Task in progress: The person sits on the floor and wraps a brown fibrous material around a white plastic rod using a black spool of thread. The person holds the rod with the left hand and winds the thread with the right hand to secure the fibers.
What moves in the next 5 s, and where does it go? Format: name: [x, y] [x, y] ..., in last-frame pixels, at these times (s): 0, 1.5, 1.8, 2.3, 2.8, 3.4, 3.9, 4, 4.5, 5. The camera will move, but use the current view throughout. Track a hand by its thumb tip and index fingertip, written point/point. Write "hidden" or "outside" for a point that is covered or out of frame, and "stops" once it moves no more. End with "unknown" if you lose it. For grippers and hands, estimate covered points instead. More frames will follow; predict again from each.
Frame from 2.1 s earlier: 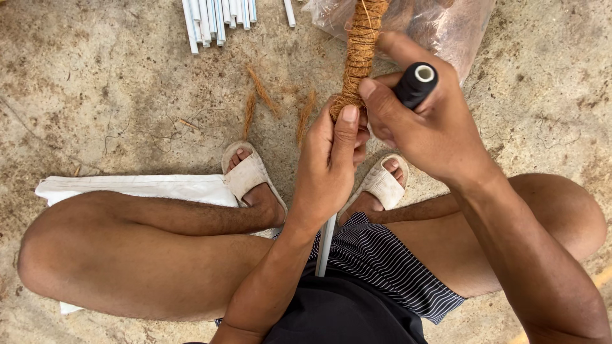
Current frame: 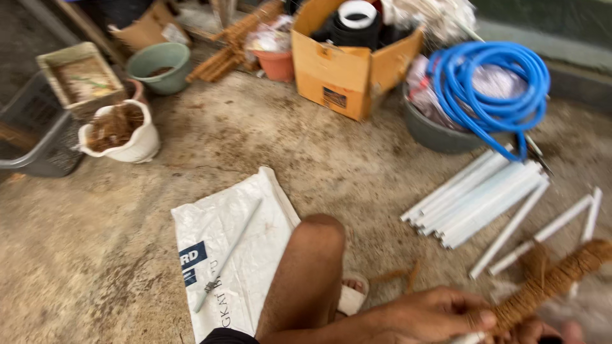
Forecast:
white rod wrapped in brown coir fiber: [512, 312] [374, 194] [370, 191] [377, 177] [368, 171] [370, 170] [369, 163] stops
black thread spool: [549, 340] [412, 199] [415, 188] [416, 180] [405, 174] [403, 173] [402, 166] stops
left hand: [483, 311]/[485, 318] [352, 199]/[365, 226] [347, 197]/[359, 225] [352, 183]/[368, 172] [388, 220]/[338, 173] [369, 197]/[357, 192] [360, 184]/[352, 175] [357, 183]/[348, 164] [362, 185]/[359, 176] [361, 180]/[350, 171]
right hand: [555, 319]/[531, 339] [403, 166]/[410, 197] [376, 188]/[365, 164] [370, 183]/[366, 174] [362, 173]/[362, 171] [360, 170]/[363, 172] [361, 164]/[366, 170] stops

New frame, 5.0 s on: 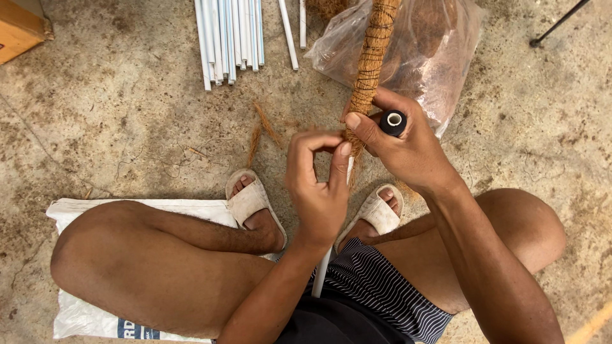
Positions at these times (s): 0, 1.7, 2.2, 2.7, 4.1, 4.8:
white rod wrapped in brown coir fiber: [358, 118] [402, 162] [456, 199] [505, 232] [371, 134] [374, 118]
black thread spool: [392, 122] [440, 159] [500, 201] [549, 235] [405, 122] [404, 118]
left hand: [349, 142]/[337, 133] [404, 193]/[394, 184] unknown
right hand: [349, 121]/[352, 126] [406, 153]/[399, 151] unknown

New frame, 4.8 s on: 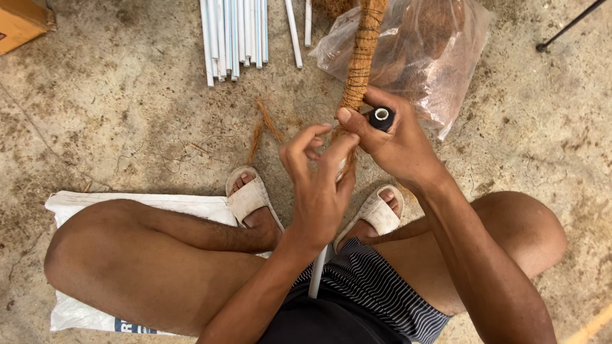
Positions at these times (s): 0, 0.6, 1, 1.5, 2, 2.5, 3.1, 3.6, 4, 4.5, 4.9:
white rod wrapped in brown coir fiber: [349, 117] [352, 116] [350, 120] [350, 120] [352, 120] [351, 119] [348, 120] [344, 134] [354, 142] [357, 146] [352, 141]
black thread spool: [381, 118] [384, 118] [381, 117] [382, 116] [385, 118] [384, 119] [410, 141] [399, 137] [406, 137] [403, 135] [393, 129]
left hand: [358, 158]/[355, 133] [349, 143]/[342, 141] [337, 138]/[336, 144] [337, 145]/[338, 138] [346, 157]/[340, 145] [362, 143]/[351, 140] [340, 140]/[356, 162] [325, 140]/[347, 173] [326, 143]/[347, 183] [332, 148]/[345, 188] [333, 143]/[361, 159]
right hand: [341, 115]/[343, 125] [343, 115]/[346, 126] [341, 115]/[345, 125] [342, 114]/[345, 124] [345, 115]/[349, 124] [345, 112]/[349, 121] [367, 116]/[382, 90] [357, 127]/[359, 110] [364, 145]/[341, 122] [365, 157]/[356, 147] [349, 148]/[341, 144]

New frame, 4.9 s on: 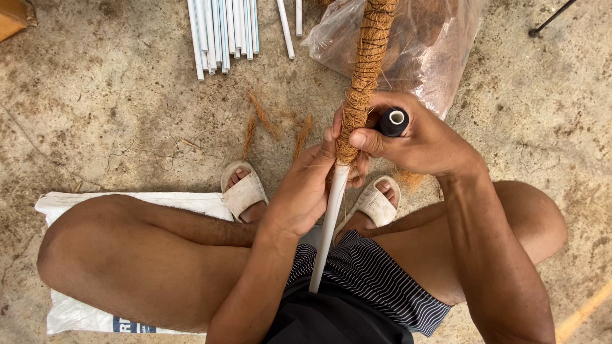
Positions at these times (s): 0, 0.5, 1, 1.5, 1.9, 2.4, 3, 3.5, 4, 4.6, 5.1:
white rod wrapped in brown coir fiber: [351, 134] [342, 131] [338, 128] [341, 123] [342, 121] [362, 132] [358, 136] [350, 132] [355, 130] stops
black thread spool: [393, 121] [384, 120] [378, 116] [378, 117] [389, 133] [412, 138] [402, 129] [391, 120] [393, 121] [398, 124] [389, 122]
left hand: [331, 137]/[361, 153] [324, 129]/[345, 137] [360, 145]/[342, 123] [348, 136]/[348, 140] [328, 128]/[352, 153] [337, 139]/[365, 172] [335, 134]/[353, 173] [376, 161]/[359, 171] [336, 132]/[355, 169] [330, 125]/[347, 166] [336, 123]/[370, 143]
right hand: [349, 142]/[341, 138] [345, 137]/[337, 136] [336, 135]/[338, 138] [338, 124]/[333, 129] [349, 123]/[360, 82] [366, 134]/[357, 99] [363, 147]/[349, 134] [354, 135]/[355, 140] [354, 135]/[348, 135] [359, 140]/[340, 117] [357, 138]/[366, 142]

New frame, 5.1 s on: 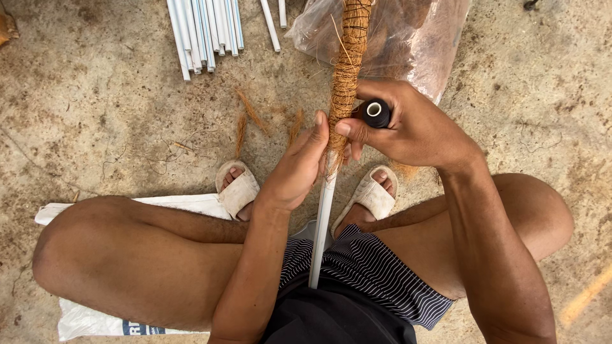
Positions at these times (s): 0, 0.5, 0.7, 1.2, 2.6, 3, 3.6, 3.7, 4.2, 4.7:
white rod wrapped in brown coir fiber: [339, 122] [336, 118] [330, 117] [333, 112] [340, 125] [334, 123] [327, 124] [330, 122] [336, 116] [345, 123]
black thread spool: [374, 113] [371, 110] [366, 115] [369, 116] [381, 115] [373, 111] [366, 114] [368, 114] [385, 121] [389, 119]
left hand: [319, 117]/[357, 135] [324, 134]/[316, 116] [338, 132]/[328, 115] [318, 111]/[339, 131] [317, 116]/[345, 152] [313, 114]/[345, 134] [347, 137]/[323, 111] [343, 128]/[336, 107] [332, 128]/[350, 142] [324, 130]/[346, 162]
right hand: [341, 131]/[352, 134] [338, 129]/[351, 131] [334, 131]/[352, 134] [329, 123]/[322, 105] [345, 138]/[327, 118] [337, 130]/[338, 132] [333, 128]/[343, 133] [333, 130]/[331, 128] [346, 121]/[335, 86] [346, 130]/[327, 103]

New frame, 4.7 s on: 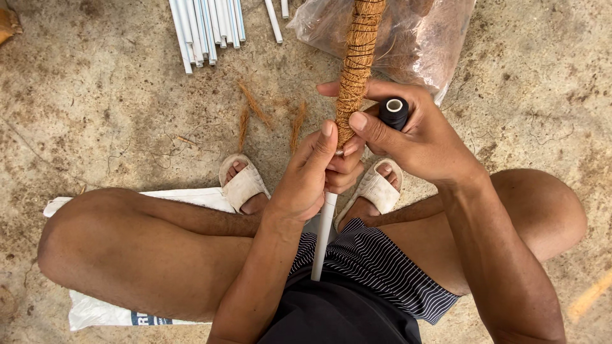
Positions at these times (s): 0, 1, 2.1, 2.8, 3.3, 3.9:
black thread spool: [393, 113] [380, 107] [391, 114] [386, 120] [379, 114] [378, 110]
left hand: [326, 124]/[348, 158] [330, 119]/[339, 122] [334, 128]/[359, 143] [326, 133]/[347, 161] [326, 125]/[350, 157] [338, 133]/[334, 134]
right hand: [348, 125]/[329, 97] [345, 121]/[359, 130] [350, 116]/[344, 68] [347, 133]/[329, 94] [346, 126]/[331, 112] [341, 116]/[329, 101]

